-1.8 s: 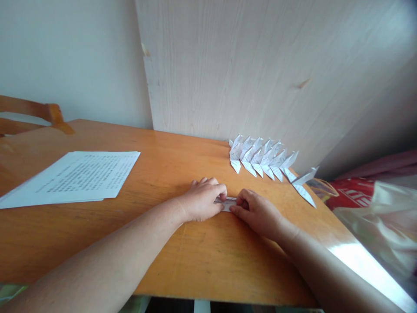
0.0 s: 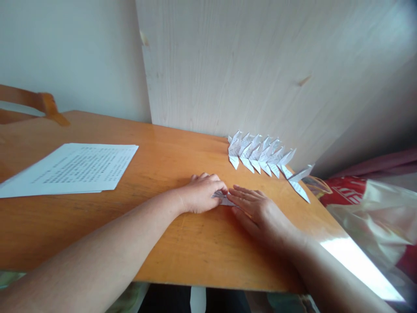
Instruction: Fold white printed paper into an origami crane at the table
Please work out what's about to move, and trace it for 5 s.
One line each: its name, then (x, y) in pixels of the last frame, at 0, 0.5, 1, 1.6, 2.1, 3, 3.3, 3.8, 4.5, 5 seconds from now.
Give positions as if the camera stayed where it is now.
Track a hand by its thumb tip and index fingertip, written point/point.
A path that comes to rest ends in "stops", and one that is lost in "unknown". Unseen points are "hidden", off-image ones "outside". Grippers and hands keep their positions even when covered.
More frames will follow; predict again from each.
folded white printed paper: (225, 199) (220, 199) (221, 198) (221, 198) (219, 198) (223, 198) (226, 198) (221, 201) (226, 224) hidden
left hand: (221, 199)/(226, 196) (216, 194)/(219, 198) (221, 200)/(214, 202) (220, 202)/(212, 203) (215, 201)/(217, 197) (218, 201)/(224, 196) (219, 202)/(222, 195) (229, 198)/(220, 200) (225, 230)/(221, 225) unknown
right hand: (238, 211)/(225, 197) (233, 215)/(220, 201) (233, 215)/(220, 201) (234, 216)/(220, 200) (234, 216)/(221, 201) (238, 206)/(224, 195) (237, 206)/(228, 193) (234, 208)/(225, 192) (256, 225)/(240, 205) unknown

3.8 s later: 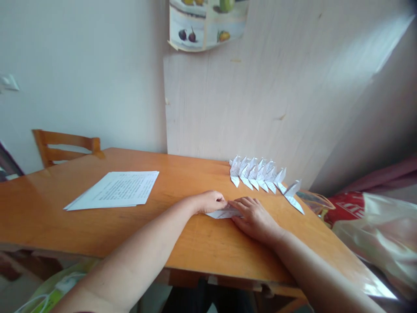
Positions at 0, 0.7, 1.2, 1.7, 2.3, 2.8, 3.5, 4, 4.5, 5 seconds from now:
folded white printed paper: (225, 212) (226, 215) outside outside outside outside outside outside outside outside
left hand: (231, 209)/(225, 212) (224, 216)/(223, 219) outside/(230, 312) outside outside outside outside outside outside outside/(184, 308)
right hand: (236, 218)/(228, 205) (245, 217)/(237, 208) outside outside outside unknown

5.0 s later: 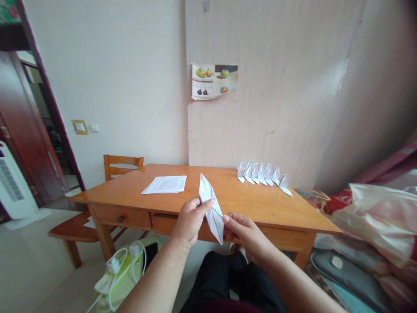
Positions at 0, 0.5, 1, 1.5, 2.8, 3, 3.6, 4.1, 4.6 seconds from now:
folded white printed paper: (212, 209) (217, 212) (207, 208) (222, 222) stops
left hand: (214, 200)/(216, 202) (220, 204)/(221, 206) (210, 201)/(211, 201) (224, 213)/(226, 216) (224, 220)/(215, 207) (225, 220)/(217, 212) (226, 221)/(220, 215) (224, 223)/(217, 220) (223, 219)/(218, 216)
right hand: (224, 218)/(222, 230) (216, 227)/(217, 233) (218, 244)/(220, 251) (227, 219)/(229, 228) (232, 220)/(233, 208) (232, 220)/(233, 208) (233, 222)/(233, 211) (233, 226)/(230, 224) (234, 219)/(232, 224)

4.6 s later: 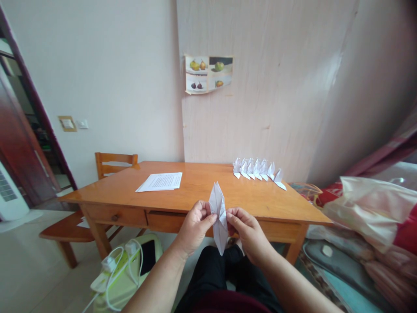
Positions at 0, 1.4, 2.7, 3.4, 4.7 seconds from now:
folded white printed paper: (219, 217) (221, 213) (220, 215) (221, 215) (222, 209)
right hand: (229, 214)/(227, 219) (225, 217)/(228, 219) (226, 216)/(225, 220) (224, 219)/(224, 219) (222, 219)/(222, 218)

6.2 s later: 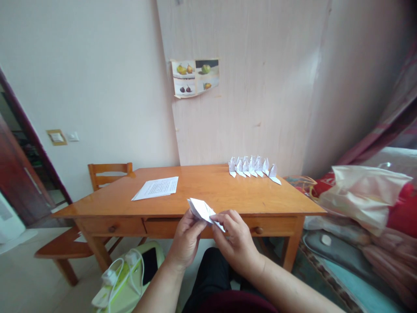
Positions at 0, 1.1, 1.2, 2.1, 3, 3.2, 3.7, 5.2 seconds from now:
folded white printed paper: (205, 214) (214, 222) (214, 224) (214, 231) (218, 238) (218, 238) (220, 242) (223, 243)
left hand: (207, 221)/(206, 213) (214, 220)/(212, 216) (214, 220)/(213, 215) (216, 221)/(216, 219) (221, 225)/(221, 224) (222, 226)/(222, 225) (223, 228)/(223, 224) (226, 230)/(225, 233)
right hand: (217, 229)/(211, 221) (220, 220)/(220, 226) (220, 221)/(220, 227) (219, 220)/(220, 222) (220, 216)/(223, 224) (220, 216)/(221, 219) (221, 212)/(222, 214) (225, 204)/(224, 211)

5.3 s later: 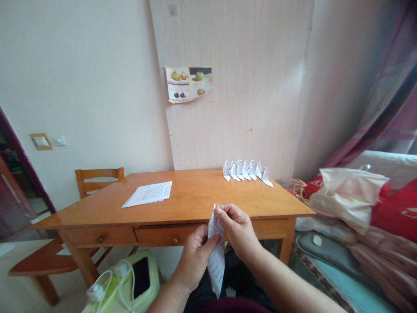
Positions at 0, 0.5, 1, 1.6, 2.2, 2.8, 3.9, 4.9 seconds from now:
folded white printed paper: (216, 249) (217, 249) (218, 250) (217, 253) (213, 248) (211, 245) (204, 235) (196, 225)
left hand: (220, 236)/(219, 239) (221, 238)/(219, 241) (221, 239)/(221, 240) (221, 240)/(219, 244) (215, 233)/(214, 235) (216, 232)/(216, 228) (205, 223)/(204, 225) (199, 221)/(194, 230)
right hand: (217, 209)/(217, 216) (219, 210)/(219, 215) (220, 208)/(219, 214) (222, 202)/(222, 208) (214, 228)/(215, 235) (213, 221)/(212, 227) (201, 240)/(201, 249) (206, 233)/(202, 226)

